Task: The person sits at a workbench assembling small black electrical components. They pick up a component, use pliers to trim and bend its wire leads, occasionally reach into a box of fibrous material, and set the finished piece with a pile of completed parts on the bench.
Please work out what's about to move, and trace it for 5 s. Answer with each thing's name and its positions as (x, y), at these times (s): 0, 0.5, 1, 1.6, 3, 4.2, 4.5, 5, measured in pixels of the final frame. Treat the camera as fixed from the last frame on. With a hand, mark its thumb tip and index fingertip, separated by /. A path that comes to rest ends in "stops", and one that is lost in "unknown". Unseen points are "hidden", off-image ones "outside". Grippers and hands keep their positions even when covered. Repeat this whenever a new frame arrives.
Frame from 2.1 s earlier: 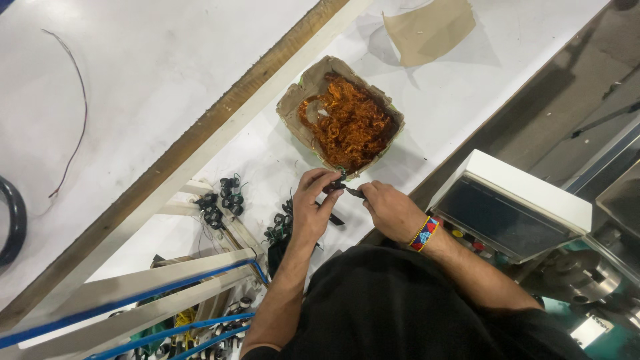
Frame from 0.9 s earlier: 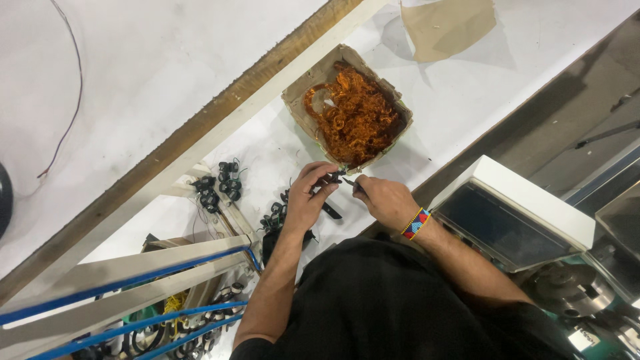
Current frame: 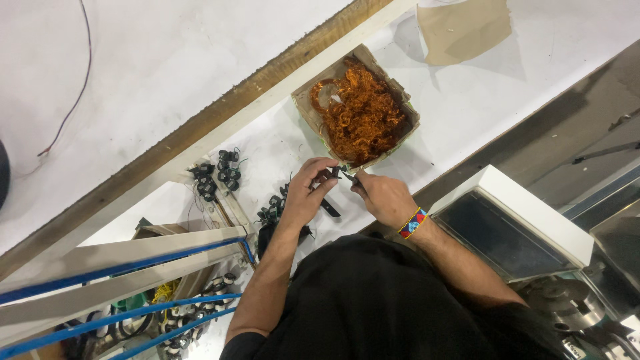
green-handled pliers: (356, 182) (349, 159) (340, 164) (338, 165) (340, 170) (354, 167) (357, 166) (359, 170)
small black bobbin with wire leads: (331, 174) (319, 168) (319, 171) (317, 166) (321, 165) (323, 168) (333, 170) (337, 169)
left hand: (335, 182)/(336, 164) (313, 170)/(320, 155) (316, 174)/(321, 159) (308, 167)/(316, 154) (316, 174)/(319, 158) (317, 174)/(317, 157) (323, 177)/(324, 165) (318, 171)/(324, 170)
right hand: (353, 188)/(360, 182) (362, 165)/(351, 142) (352, 165)/(349, 142) (355, 165)/(354, 160) (339, 179)/(351, 174) (339, 182)/(341, 163) (339, 179)/(348, 163) (341, 181)/(350, 166)

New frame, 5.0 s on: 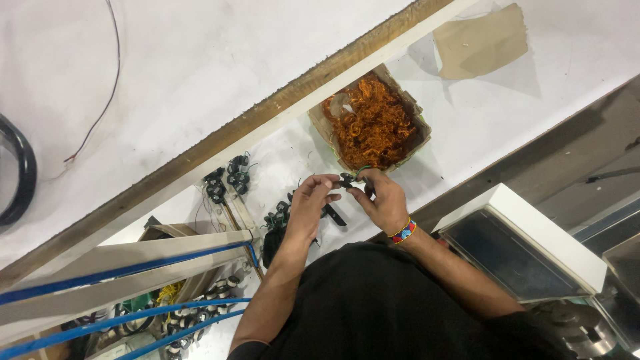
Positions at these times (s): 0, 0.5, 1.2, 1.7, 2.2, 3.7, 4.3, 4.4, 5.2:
green-handled pliers: (368, 182) (363, 184) (352, 200) (347, 192) (351, 190) (338, 172) (344, 169) (342, 168) (355, 189)
small black bobbin with wire leads: (346, 180) (345, 179) (337, 179) (340, 182) (344, 184) (323, 162) (335, 164) (334, 163) (303, 161)
left hand: (327, 180)/(333, 179) (341, 189)/(341, 186) (335, 193)/(334, 190) (341, 199)/(342, 193) (341, 192)/(338, 187) (324, 169)/(323, 153) (335, 171)/(337, 154) (334, 170)/(336, 154) (313, 168)/(303, 151)
right hand: (350, 192)/(359, 177) (350, 189)/(359, 177) (362, 209)/(360, 204) (356, 201)/(363, 198) (356, 201)/(365, 196) (351, 178)/(354, 172) (350, 177)/(357, 171) (350, 175)/(355, 168) (363, 183)/(358, 187)

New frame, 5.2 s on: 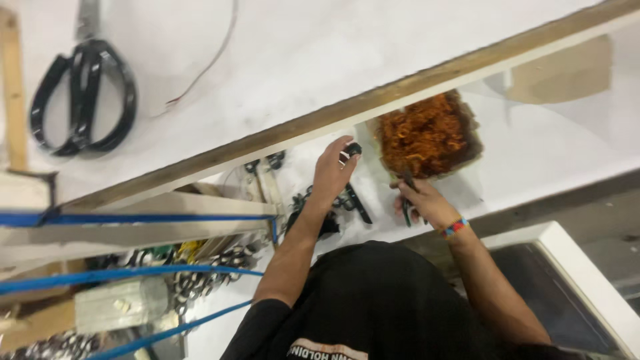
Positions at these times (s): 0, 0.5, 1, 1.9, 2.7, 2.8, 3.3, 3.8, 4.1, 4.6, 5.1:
green-handled pliers: (407, 192) (393, 213) (403, 221) (412, 200) (432, 198) stops
small black bobbin with wire leads: (351, 151) (320, 161) (294, 170) stops
small black bobbin with wire leads: hidden hidden hidden (356, 178) (329, 178) (331, 179) (357, 171) (363, 174) (364, 176) stops
black utility knife: (358, 205) (358, 205) (358, 205) (358, 205) (354, 196) (361, 195) (422, 180) (422, 193) (418, 192) stops
left hand: (355, 160)/(350, 140) (286, 173)/(276, 165) (339, 185)/(338, 172) (359, 186)/(362, 167) (331, 185)/(330, 171) (332, 186)/(331, 171) (356, 180)/(357, 162) (364, 181)/(361, 164) (365, 184)/(361, 167) stops
right hand: (402, 187)/(394, 189) (387, 222)/(381, 221) (391, 225)/(386, 224) (397, 210)/(394, 193) (356, 206)/(362, 197) (364, 205)/(368, 196) (404, 193)/(409, 177) (399, 204)/(394, 178) stops

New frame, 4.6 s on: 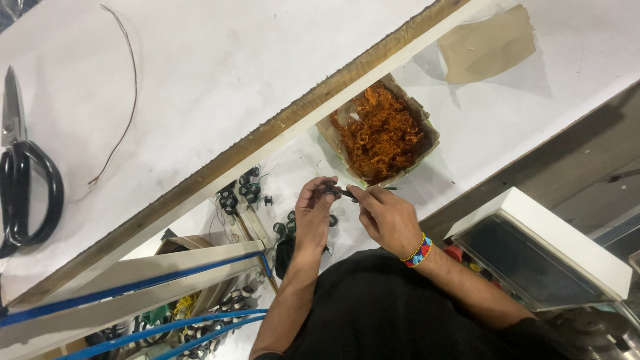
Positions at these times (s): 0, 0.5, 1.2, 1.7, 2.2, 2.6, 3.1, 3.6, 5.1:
small black bobbin with wire leads: (329, 190) (330, 192) (329, 191) (337, 180) (357, 191) (343, 180) (364, 193) (374, 188) (367, 186)
black utility knife: (351, 194) (351, 192) (350, 192) (376, 185) (379, 189) (392, 151) (388, 186) (394, 187) (405, 185)
left hand: (331, 195)/(326, 179) (333, 197)/(327, 180) (332, 197)/(326, 181) (341, 190)/(335, 174) (362, 201)/(355, 183) (349, 186)/(342, 170) (372, 206)/(357, 167) (352, 189)/(359, 188) (374, 198)/(371, 176)
right hand: (364, 209)/(352, 186) (365, 207)/(353, 185) (364, 207)/(352, 185) (365, 190)/(364, 172) (372, 189)/(373, 179) (381, 157)/(398, 132) (374, 195)/(369, 178) (383, 192)/(380, 176) (395, 189)/(396, 178)

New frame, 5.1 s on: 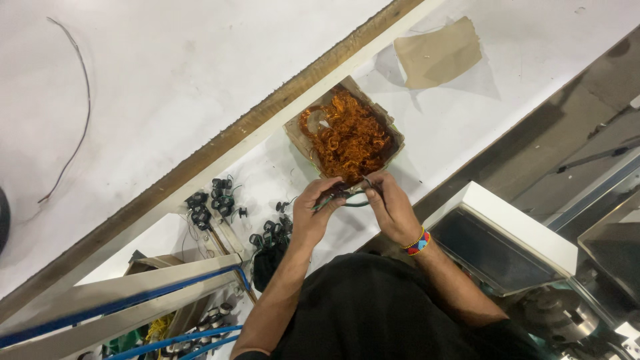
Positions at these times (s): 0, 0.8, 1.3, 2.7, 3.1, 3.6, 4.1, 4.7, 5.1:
small black bobbin with wire leads: (337, 190) (327, 189) (312, 189) (319, 196) (326, 198) (317, 185) (333, 200) (334, 207) (338, 228)
black utility knife: (373, 186) (366, 187) (350, 196) (347, 208) (347, 208) (353, 174) (350, 197) (347, 214) (346, 215)
left hand: (345, 201)/(340, 180) (331, 200)/(324, 181) (307, 194)/(310, 174) (314, 205)/(320, 185) (325, 207)/(328, 186) (324, 193)/(316, 175) (322, 204)/(322, 199) (328, 217)/(327, 216) (327, 228)/(329, 228)
right hand: (364, 191)/(364, 180) (352, 187)/(355, 174) (342, 198)/(341, 187) (334, 210)/(340, 203) (335, 213)/(346, 212) (343, 184)/(347, 166) (341, 203)/(343, 187) (341, 219)/(343, 204) (343, 225)/(345, 212)

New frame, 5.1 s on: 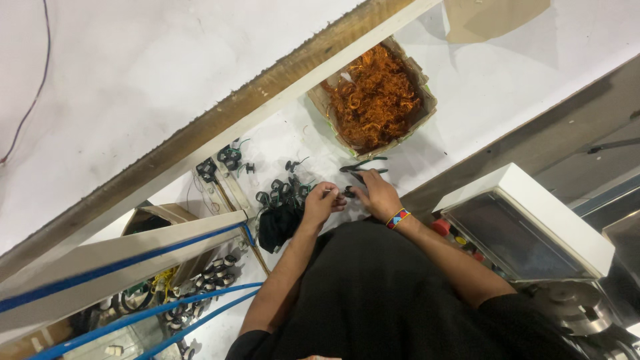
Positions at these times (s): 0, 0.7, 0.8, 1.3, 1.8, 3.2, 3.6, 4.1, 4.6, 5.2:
small black bobbin with wire leads: (349, 191) (344, 186) (344, 185) (342, 181) (338, 179) (342, 188) (342, 185) (338, 187) (342, 186) (349, 175)
black utility knife: (359, 179) (352, 190) (353, 190) (351, 190) (346, 187) (352, 189) (358, 181) (352, 194) (350, 193) (372, 182)
right hand: (355, 190)/(359, 176) (353, 195)/(352, 188) (353, 194)/(354, 188) (351, 195)/(355, 191) (348, 193)/(353, 192) (350, 195)/(353, 184) (355, 191)/(355, 175) (353, 198)/(350, 190) (353, 198)/(350, 188) (370, 189)/(373, 175)

